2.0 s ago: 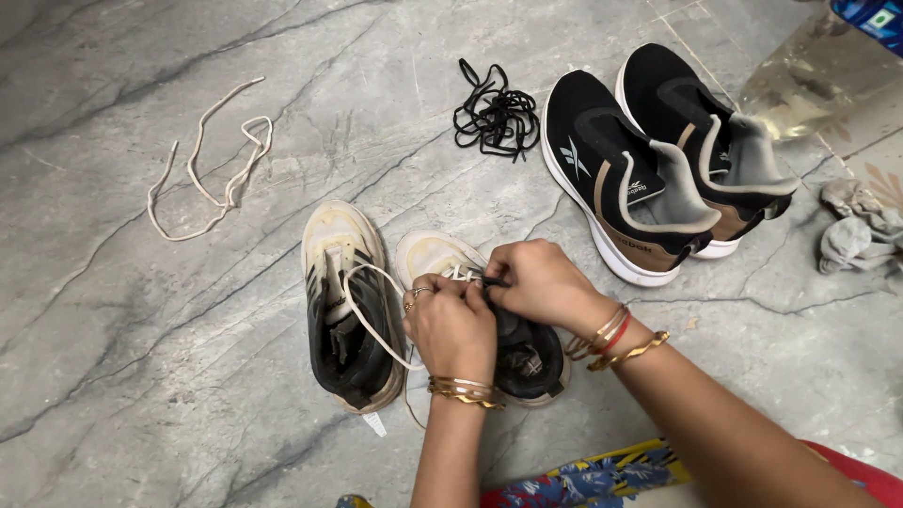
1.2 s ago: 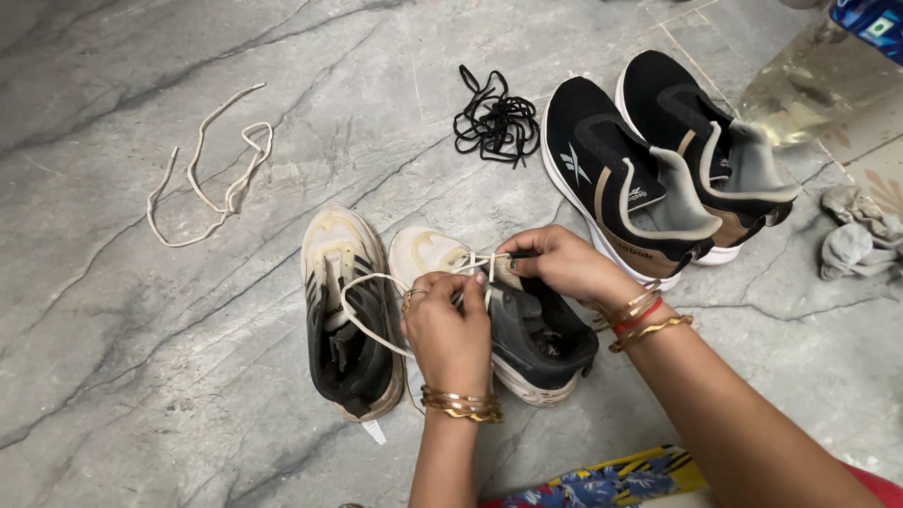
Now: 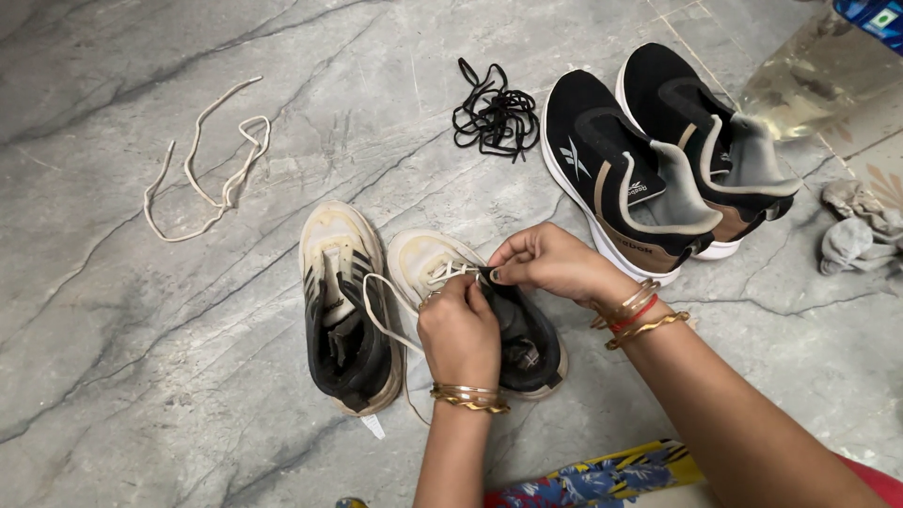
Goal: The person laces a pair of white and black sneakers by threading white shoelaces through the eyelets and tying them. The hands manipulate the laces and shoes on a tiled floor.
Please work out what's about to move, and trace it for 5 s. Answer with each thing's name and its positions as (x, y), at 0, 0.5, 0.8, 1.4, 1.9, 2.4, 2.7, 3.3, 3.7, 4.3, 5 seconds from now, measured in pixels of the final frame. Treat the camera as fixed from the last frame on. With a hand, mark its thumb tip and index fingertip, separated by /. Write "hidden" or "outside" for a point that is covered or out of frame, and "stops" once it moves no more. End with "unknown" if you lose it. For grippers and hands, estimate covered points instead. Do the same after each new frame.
white shoelace: (453, 274) (445, 276) (448, 273) (474, 278) (489, 272) (491, 276) (483, 282) (498, 280) (491, 286) (506, 278) (490, 288)
left hand: (474, 283)/(472, 280) (473, 283)/(473, 280) (470, 283)/(468, 282) (472, 287)/(470, 278) (497, 280)/(479, 278) (497, 287)/(475, 274) (496, 290)/(477, 278) (502, 297)/(466, 267) (515, 304)/(488, 278) (509, 310)/(484, 277) (519, 311)/(489, 276)
right hand: (499, 277)/(491, 272) (499, 282)/(489, 275) (495, 289)/(487, 278) (493, 275)/(484, 270) (535, 231)/(527, 236) (651, 161)/(645, 145) (494, 273)/(485, 263) (595, 237)/(596, 229) (512, 285)/(504, 275) (578, 248)/(581, 252) (507, 286)/(503, 276)

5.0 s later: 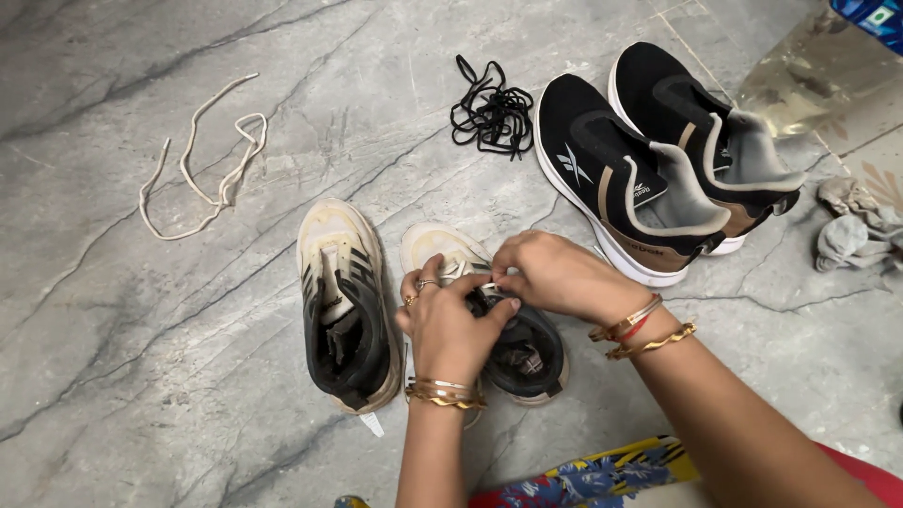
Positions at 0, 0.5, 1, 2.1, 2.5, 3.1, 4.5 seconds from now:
white and black sneaker: (485, 312) (485, 314) (485, 306) (479, 309) (472, 315) (467, 312) (456, 307)
white shoelace: (487, 286) (467, 281) (469, 273) (459, 292) (457, 295) (462, 289) (453, 283)
left hand: (516, 309)/(486, 274) (515, 340)/(442, 302) (489, 314)/(458, 303) (428, 339)/(428, 334) (438, 319)/(432, 320) (464, 311)/(455, 317) (348, 271)/(326, 262)
right hand: (505, 284)/(500, 274) (498, 283)/(494, 273) (493, 300)/(497, 267) (485, 307)/(490, 267) (486, 322)/(468, 288) (503, 301)/(487, 269) (661, 190)/(649, 130)

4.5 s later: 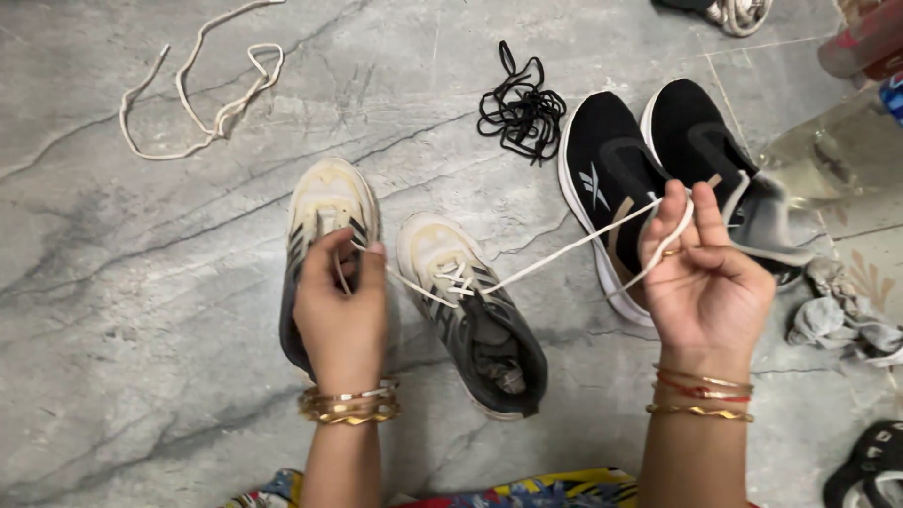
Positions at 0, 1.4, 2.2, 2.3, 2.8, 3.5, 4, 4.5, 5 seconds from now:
white shoelace: (477, 289) (502, 286) (497, 278) (497, 278) (483, 277) stops
left hand: (375, 251)/(353, 236) (475, 319)/(454, 308) (448, 284)/(442, 279) (447, 284)/(442, 281) (446, 288)/(444, 280) (447, 287)/(445, 283) (448, 287)/(447, 281) (450, 287)/(447, 280) (457, 291)/(456, 286)
right hand: (700, 251)/(702, 190) (658, 235)/(666, 251) (578, 266)/(575, 264) (575, 272)/(567, 257) (503, 287)/(500, 277) (482, 288)/(490, 281) stops

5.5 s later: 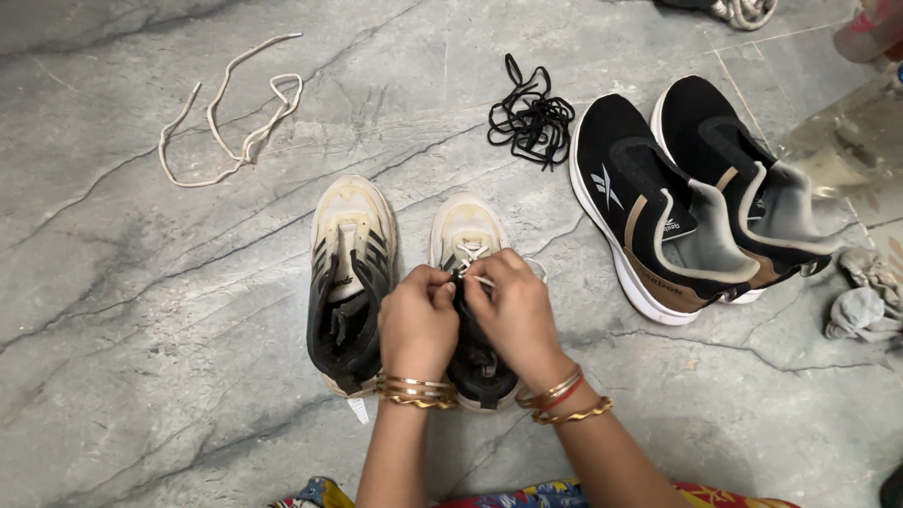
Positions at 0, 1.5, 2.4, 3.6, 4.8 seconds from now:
white and black sneaker: (474, 301) (475, 297) (471, 297) (504, 272) (514, 272)
white shoelace: (471, 267) (471, 271) (478, 282) (495, 258) (507, 250)
left hand: (448, 285)/(445, 280) (448, 288)/(453, 288) (426, 282)/(430, 290) (458, 275)/(461, 247) (483, 282)/(484, 271)
right hand: (473, 278)/(477, 273) (463, 292)/(470, 285) (495, 352)/(543, 361) (547, 292)/(553, 280) (572, 288)/(569, 287)

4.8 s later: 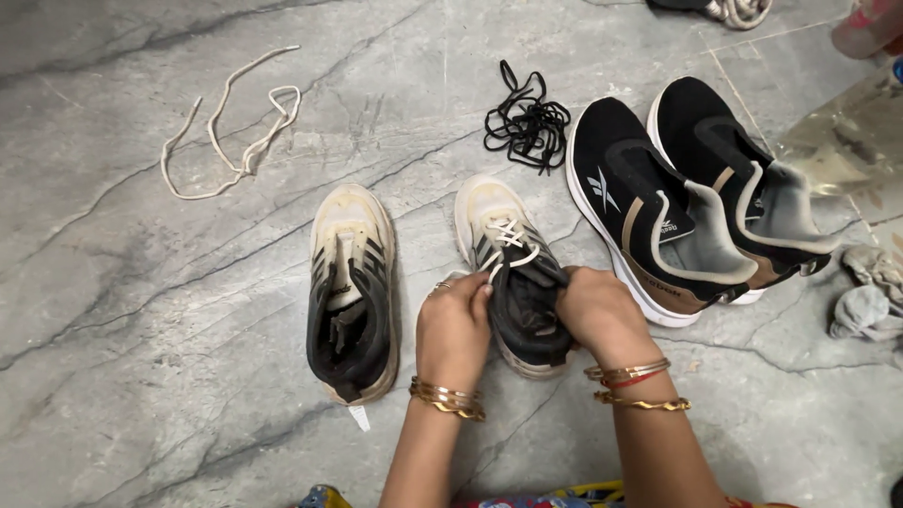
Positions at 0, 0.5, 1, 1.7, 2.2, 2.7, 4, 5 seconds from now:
white shoelace: (504, 254) (505, 255) (491, 261) (495, 258) (492, 267) (496, 270) (510, 268) (485, 258)
left hand: (481, 286)/(482, 275) (491, 290)/(486, 285) (430, 288)/(428, 295) (493, 313)/(489, 315) (480, 312)/(480, 316) (481, 298)/(480, 306) (480, 327)/(480, 313) (391, 255)/(384, 240)
right hand: (570, 290)/(567, 288) (572, 292)/(569, 291) (570, 294)/(564, 287) (522, 264)/(521, 244) (496, 288)/(497, 258) (511, 291)/(499, 264) (544, 343)/(526, 328) (541, 263)/(532, 253)

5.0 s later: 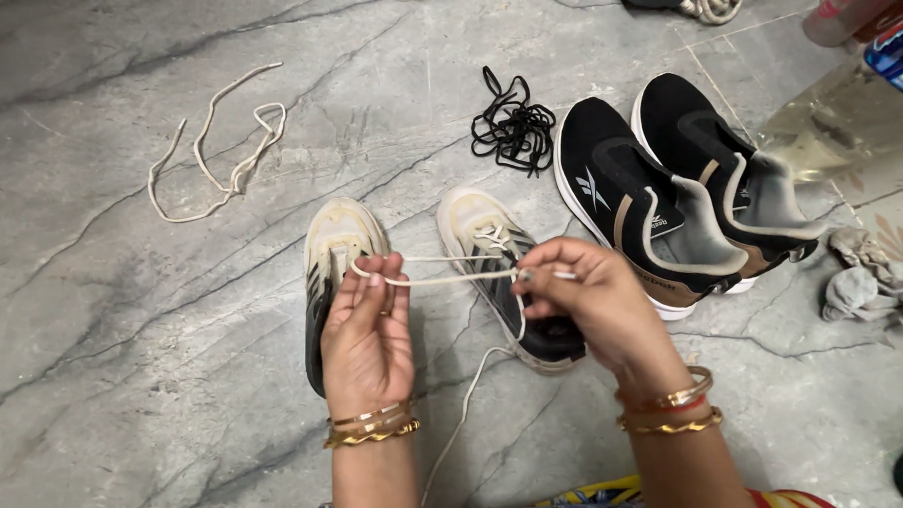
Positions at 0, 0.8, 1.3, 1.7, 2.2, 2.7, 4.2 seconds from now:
white and black sneaker: (509, 278) (509, 278) (502, 290) (480, 314) stops
white shoelace: (473, 274) (502, 270) (493, 277) (473, 287) (466, 289) (463, 291) (476, 295)
left hand: (377, 276)/(370, 261) (478, 299)/(485, 292) (491, 294)/(492, 286) (493, 306)/(490, 309) (491, 309)/(485, 312) (489, 311)/(483, 317) (497, 312)/(482, 308)
right hand: (528, 276)/(519, 266) (540, 274)/(536, 259) (521, 284)/(519, 265) (507, 289)/(500, 285) (499, 292)/(494, 292) (497, 294)/(490, 292) (511, 275)/(502, 283)

